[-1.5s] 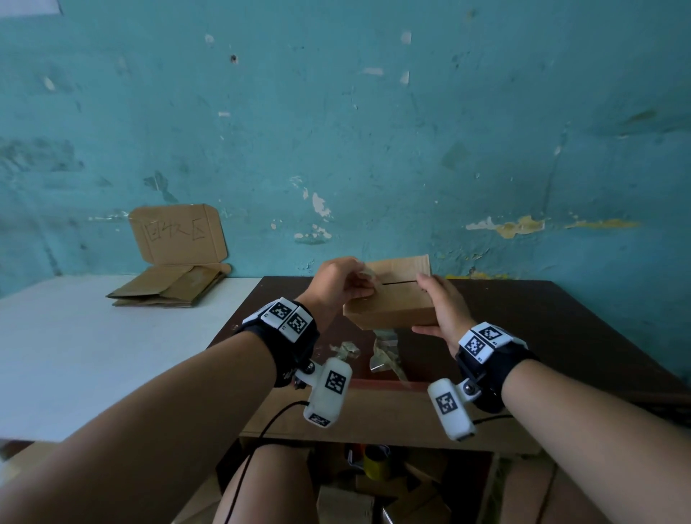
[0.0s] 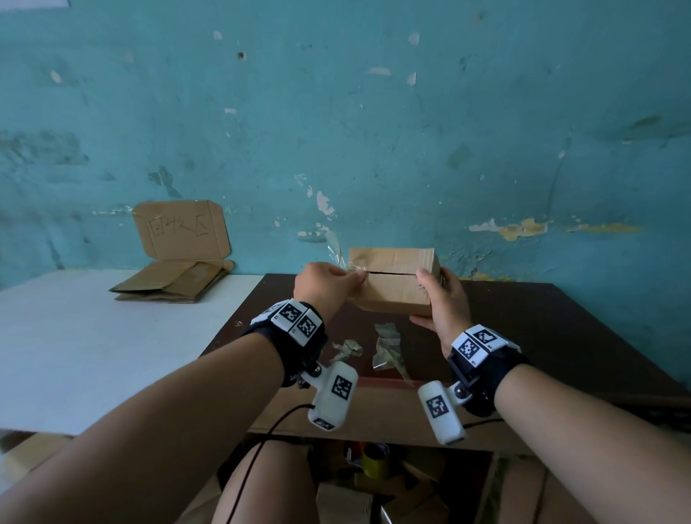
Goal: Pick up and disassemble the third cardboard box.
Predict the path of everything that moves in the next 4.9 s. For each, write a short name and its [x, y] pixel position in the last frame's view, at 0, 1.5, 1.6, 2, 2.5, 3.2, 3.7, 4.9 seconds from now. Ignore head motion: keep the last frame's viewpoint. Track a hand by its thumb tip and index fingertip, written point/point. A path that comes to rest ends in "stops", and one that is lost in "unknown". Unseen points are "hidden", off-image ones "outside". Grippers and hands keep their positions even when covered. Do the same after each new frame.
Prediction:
small brown cardboard box: [393, 280] [401, 288] [401, 292] [409, 294] [407, 298] [398, 288] [388, 278] [388, 289]
strip of clear packing tape: [338, 253] hidden [302, 289] [356, 311] [376, 357] stops
right hand: [419, 270]/[430, 266] [437, 279]/[432, 274] [435, 285]/[432, 279] [442, 287]/[443, 283] [442, 290]/[442, 288] [437, 274]/[438, 274] [417, 283]/[410, 276] [424, 284]/[421, 286]

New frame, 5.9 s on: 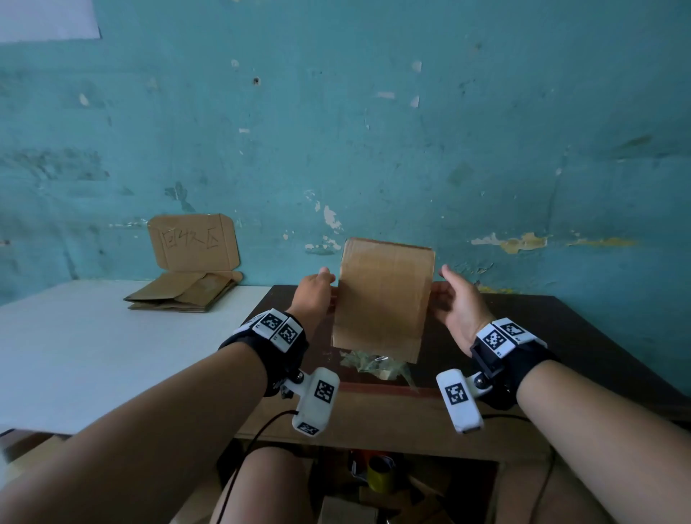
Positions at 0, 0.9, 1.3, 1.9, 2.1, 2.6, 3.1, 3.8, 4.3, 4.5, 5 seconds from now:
small brown cardboard box: [383, 299] [388, 293] [393, 295] [388, 297] [382, 296] [379, 296] [360, 310] [230, 285] [204, 284] [194, 288] [187, 289]
left hand: [325, 268]/[342, 285] [375, 297]/[349, 290] [364, 283]/[354, 297] [337, 254]/[357, 280] [347, 264]/[352, 286] [351, 303]/[323, 288] [319, 296]/[307, 316] [203, 276]/[184, 297] [177, 278]/[156, 295] [165, 278]/[143, 295] [158, 282]/[136, 294]
right hand: [440, 268]/[430, 275] [401, 302]/[424, 273] [423, 290]/[432, 269] [415, 275]/[421, 266] [427, 263]/[419, 279] [420, 307]/[416, 300] [397, 307]/[396, 317] [277, 274]/[281, 287] [241, 274]/[242, 287] [222, 282]/[226, 295] [207, 286]/[216, 293]

